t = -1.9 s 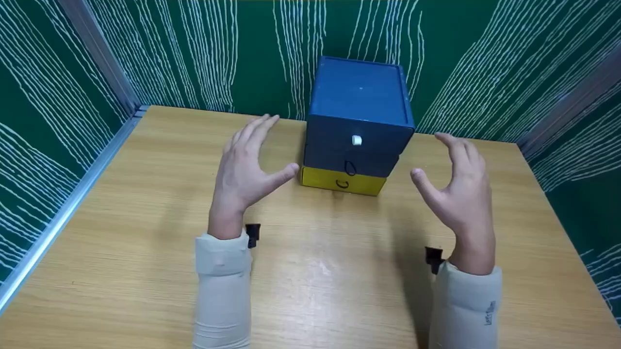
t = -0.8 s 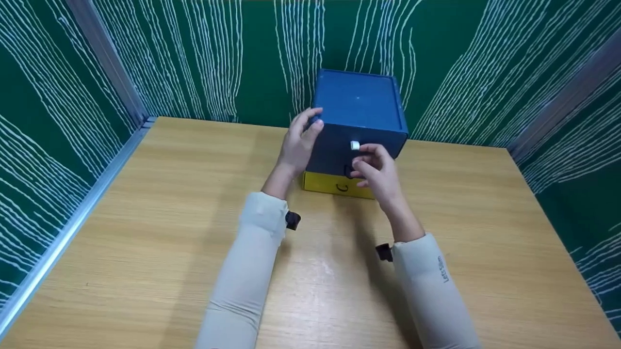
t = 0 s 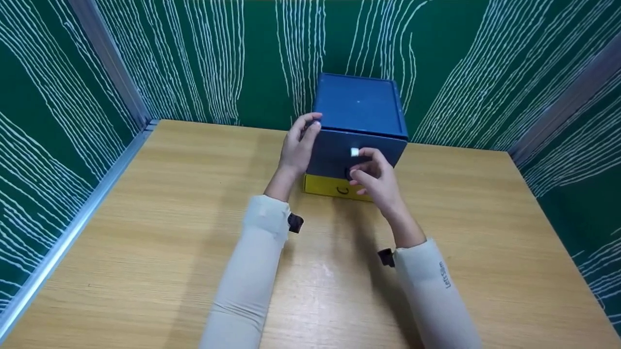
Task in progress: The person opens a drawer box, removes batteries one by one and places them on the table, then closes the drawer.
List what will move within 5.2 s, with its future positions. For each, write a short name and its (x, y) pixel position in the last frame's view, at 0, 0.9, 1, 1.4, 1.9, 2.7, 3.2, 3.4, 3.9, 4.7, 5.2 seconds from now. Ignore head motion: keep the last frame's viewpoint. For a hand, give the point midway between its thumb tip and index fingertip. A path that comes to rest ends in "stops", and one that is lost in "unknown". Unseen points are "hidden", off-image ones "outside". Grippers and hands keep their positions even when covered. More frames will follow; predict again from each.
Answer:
blue drawer with white pull tab: (356, 148) (357, 164) (357, 168) (358, 175) (359, 182) (360, 189) (359, 194) (358, 197) stops
right hand: (368, 160) (370, 179) (370, 181) (371, 190) (373, 198) (374, 206) (373, 213) (373, 215) (374, 220) (388, 204) (381, 159)

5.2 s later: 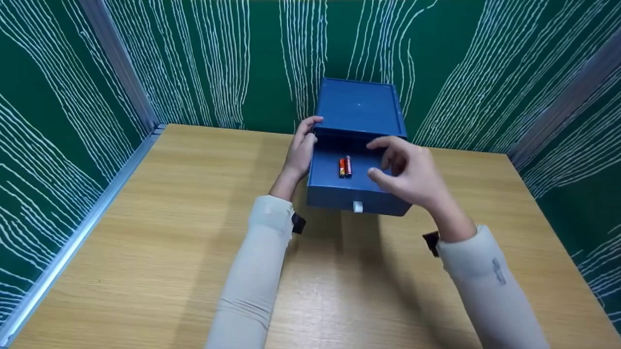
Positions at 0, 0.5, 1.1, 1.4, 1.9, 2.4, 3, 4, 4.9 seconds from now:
right hand: (380, 158) (362, 157) (359, 164) (358, 165) (357, 165) (357, 165) (358, 166) (360, 161) (363, 157)

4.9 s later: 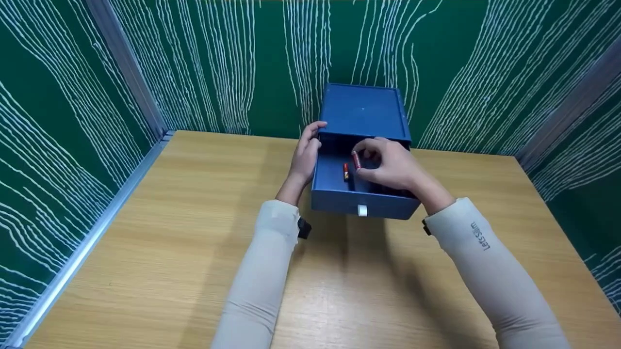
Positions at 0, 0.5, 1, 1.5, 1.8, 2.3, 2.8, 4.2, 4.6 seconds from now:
dark red battery: (356, 160) (372, 155) (384, 150) (393, 150) (397, 151) (405, 154) (414, 160) (420, 177) (420, 181)
right hand: (368, 161) (382, 156) (395, 152) (403, 153) (407, 154) (416, 155) (424, 162) (431, 177) (430, 182)

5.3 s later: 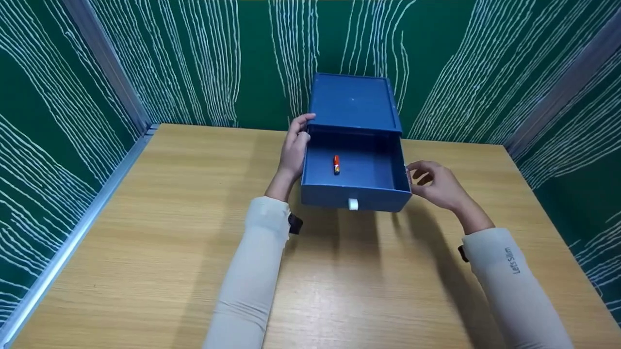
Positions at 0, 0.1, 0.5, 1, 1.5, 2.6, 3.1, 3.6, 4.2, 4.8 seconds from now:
right hand: (417, 176) (418, 176) (416, 179) (416, 183) (412, 187) (406, 196) (409, 200) (407, 200) (407, 202) (406, 195)

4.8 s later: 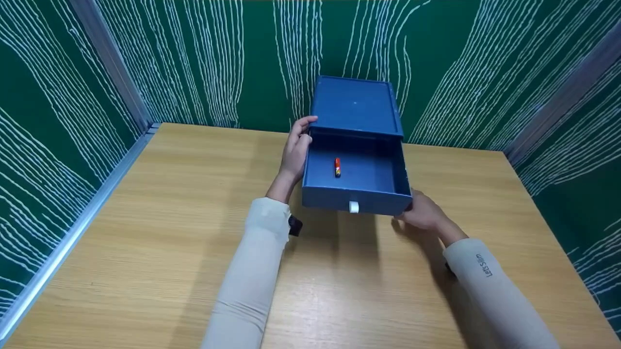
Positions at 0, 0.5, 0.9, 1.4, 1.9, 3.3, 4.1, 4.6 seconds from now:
right hand: (406, 199) (408, 192) (412, 187) (416, 187) (419, 185) (430, 174) (431, 167) (429, 160)

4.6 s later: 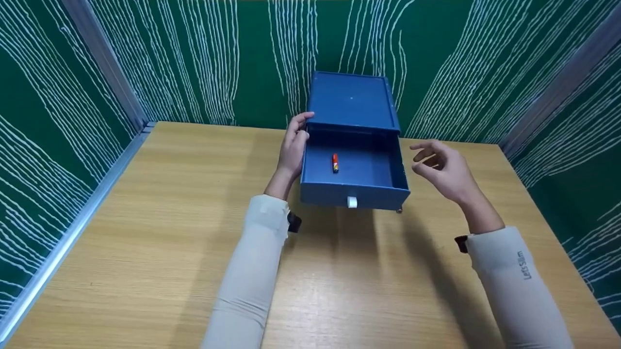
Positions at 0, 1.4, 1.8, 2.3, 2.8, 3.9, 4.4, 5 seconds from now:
right hand: (425, 153) (418, 133) (408, 130) (391, 127) (371, 134) (350, 153) (348, 159) (346, 160)

